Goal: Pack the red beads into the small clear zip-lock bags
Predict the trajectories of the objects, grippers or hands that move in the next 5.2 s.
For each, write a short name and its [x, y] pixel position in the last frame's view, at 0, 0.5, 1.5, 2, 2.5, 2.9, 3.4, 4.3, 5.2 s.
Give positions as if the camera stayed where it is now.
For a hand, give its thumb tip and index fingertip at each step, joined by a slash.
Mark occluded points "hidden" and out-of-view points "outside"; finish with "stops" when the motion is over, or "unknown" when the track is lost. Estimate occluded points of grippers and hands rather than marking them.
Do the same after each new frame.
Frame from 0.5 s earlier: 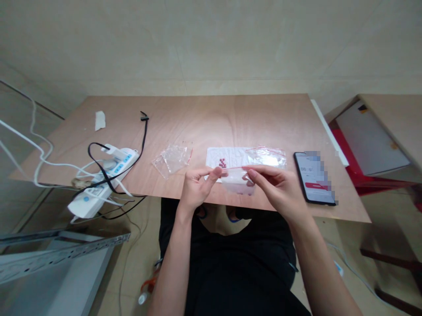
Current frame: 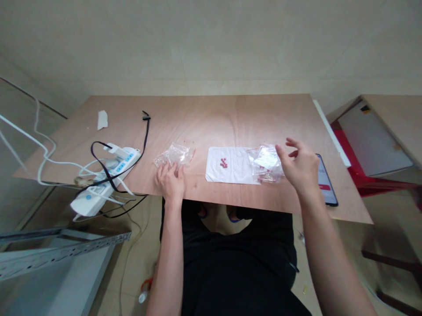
small clear zip-lock bag: [173, 158] [168, 160] [221, 174] [224, 173] [221, 174] [224, 174] [220, 169] [206, 177] [207, 177]
left hand: [181, 167]/[177, 163] [169, 162]/[168, 163] [232, 171]/[224, 170] [232, 167]/[231, 168] [228, 165]/[226, 171] [229, 171]/[225, 171] [223, 170]/[219, 174] [228, 190]/[210, 172] [219, 182]/[210, 171]
right hand: [276, 147]/[284, 139] [248, 159]/[246, 154] [225, 170]/[221, 173] [228, 171]/[223, 171] [224, 178]/[216, 181] [229, 174]/[222, 161] [235, 174]/[222, 173] [226, 165]/[223, 161] [230, 161]/[228, 163]

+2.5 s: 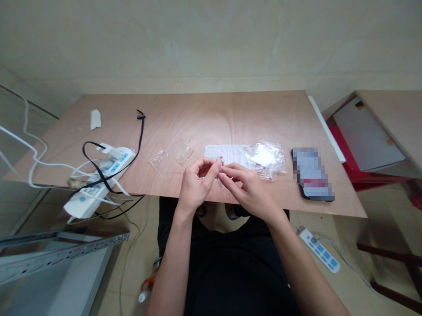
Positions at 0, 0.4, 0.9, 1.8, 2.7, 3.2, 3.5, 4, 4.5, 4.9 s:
small clear zip-lock bag: [216, 171] [219, 172] [215, 167] [202, 175] [204, 175] [206, 175] [209, 177] [209, 177] [210, 172] [220, 172]
left hand: [223, 162]/[221, 168] [225, 169]/[221, 169] [218, 168]/[215, 172] [224, 188]/[205, 170] [215, 180]/[205, 169] [217, 180]/[207, 169] [217, 182]/[212, 172] [218, 181]/[212, 171] [223, 180]/[210, 162] [213, 165]/[212, 166]
right hand: [219, 176]/[211, 179] [224, 171]/[218, 158] [231, 171]/[218, 170] [222, 163]/[219, 159] [227, 158]/[225, 161] [218, 162]/[218, 164] [215, 172]/[211, 178] [209, 172]/[205, 173] [215, 171]/[216, 173] [216, 169]/[219, 154]

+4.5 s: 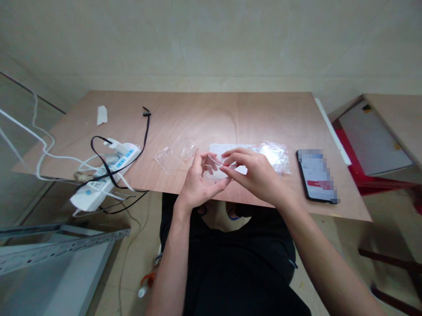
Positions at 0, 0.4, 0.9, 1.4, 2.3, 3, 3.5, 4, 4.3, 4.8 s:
small clear zip-lock bag: [215, 169] [225, 170] [225, 172] [227, 175] [234, 178] [269, 159] hidden hidden hidden hidden
small clear zip-lock bag: [166, 160] [166, 160] [166, 160] [166, 160] [166, 160] [166, 160] [161, 153] [216, 158] [224, 161] [226, 171]
left hand: [229, 178]/[216, 159] [220, 163]/[217, 164] [224, 167]/[221, 167] [226, 168]/[224, 169] [228, 168]/[229, 170] [182, 163]/[169, 155] [161, 153]/[166, 155] [196, 147]/[207, 155] [204, 151]/[198, 156] [229, 160]/[228, 162]
right hand: [221, 168]/[222, 170] [223, 166]/[225, 152] [225, 168]/[225, 165] [229, 171]/[230, 172] [245, 170]/[244, 173] [286, 141]/[294, 135] [269, 151]/[267, 145] [226, 160]/[226, 164] [231, 166]/[230, 168] [229, 173]/[223, 161]

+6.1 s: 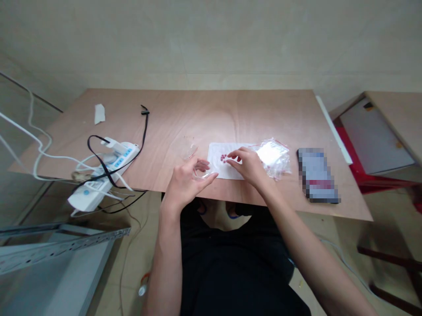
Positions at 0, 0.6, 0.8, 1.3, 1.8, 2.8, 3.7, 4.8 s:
small clear zip-lock bag: [202, 173] [201, 172] [201, 173] [200, 173] [206, 173] [218, 169] [230, 180] [236, 183]
left hand: [217, 174]/[210, 166] [215, 175]/[209, 167] [214, 175]/[208, 167] [214, 175]/[208, 167] [221, 175]/[215, 166] [223, 172]/[216, 158] [229, 172]/[227, 174] [234, 177]/[231, 179]
right hand: [228, 160]/[228, 158] [226, 155]/[224, 155] [226, 156]/[224, 156] [223, 156]/[222, 158] [215, 163]/[212, 165] [227, 167]/[226, 169] [232, 176]/[233, 176] [240, 174]/[243, 181]

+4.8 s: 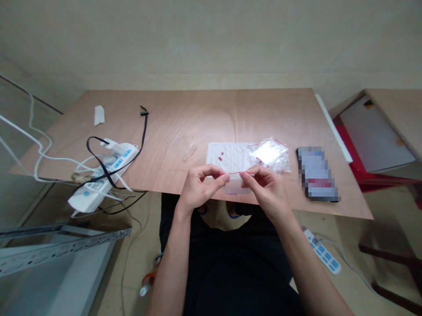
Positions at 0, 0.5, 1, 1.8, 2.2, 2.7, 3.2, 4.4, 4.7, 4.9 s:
small clear zip-lock bag: [234, 183] [235, 182] [269, 155] hidden hidden hidden hidden hidden hidden hidden
small clear zip-lock bag: [185, 147] [185, 147] [185, 147] [220, 153] [225, 165] [209, 173] [200, 172] [210, 175] stops
left hand: [231, 176]/[229, 179] [221, 168]/[222, 173] [189, 160]/[184, 152] [223, 156]/[225, 153] [233, 171]/[231, 160] [222, 175]/[215, 167] [212, 173]/[205, 166] [219, 174]/[217, 167] [221, 176]/[219, 169] [222, 176]/[220, 170]
right hand: [237, 173]/[241, 181] [244, 173]/[243, 176] [281, 141]/[294, 126] [224, 153]/[229, 147] [228, 163]/[224, 152] [227, 157]/[224, 156] [222, 154]/[219, 157] [211, 168]/[204, 170] [213, 168]/[208, 170] [210, 169]/[211, 172]

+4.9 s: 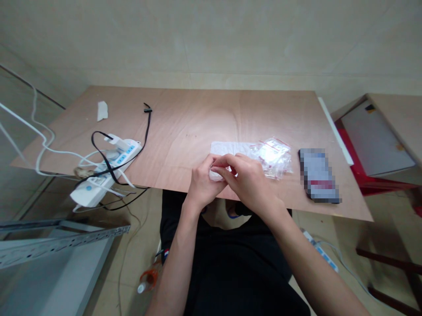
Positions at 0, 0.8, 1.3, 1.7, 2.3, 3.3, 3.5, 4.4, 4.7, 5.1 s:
small clear zip-lock bag: [216, 174] [228, 174] [229, 180] [224, 168] [231, 179] [265, 156] hidden hidden hidden hidden
stack of filled zip-lock bags: [275, 157] [275, 157] [275, 157] [275, 157] [275, 157] [275, 157] [272, 158] [281, 149] [238, 133] [172, 152]
left hand: [226, 174]/[224, 168] [220, 165]/[218, 166] [230, 169]/[228, 170] [214, 164]/[211, 165] [231, 170]/[229, 171] [222, 157]/[221, 160] [223, 158]/[221, 160] [219, 160]/[219, 163] [200, 153]/[201, 153] [174, 160]/[169, 160]
right hand: [215, 166]/[216, 170] [234, 166]/[241, 158] [230, 167]/[231, 169] [268, 167]/[260, 164] [232, 171]/[232, 172] [271, 146]/[273, 146] [269, 149]/[277, 140] [281, 141]/[291, 139] [244, 125]/[258, 125] [184, 143]/[193, 126]

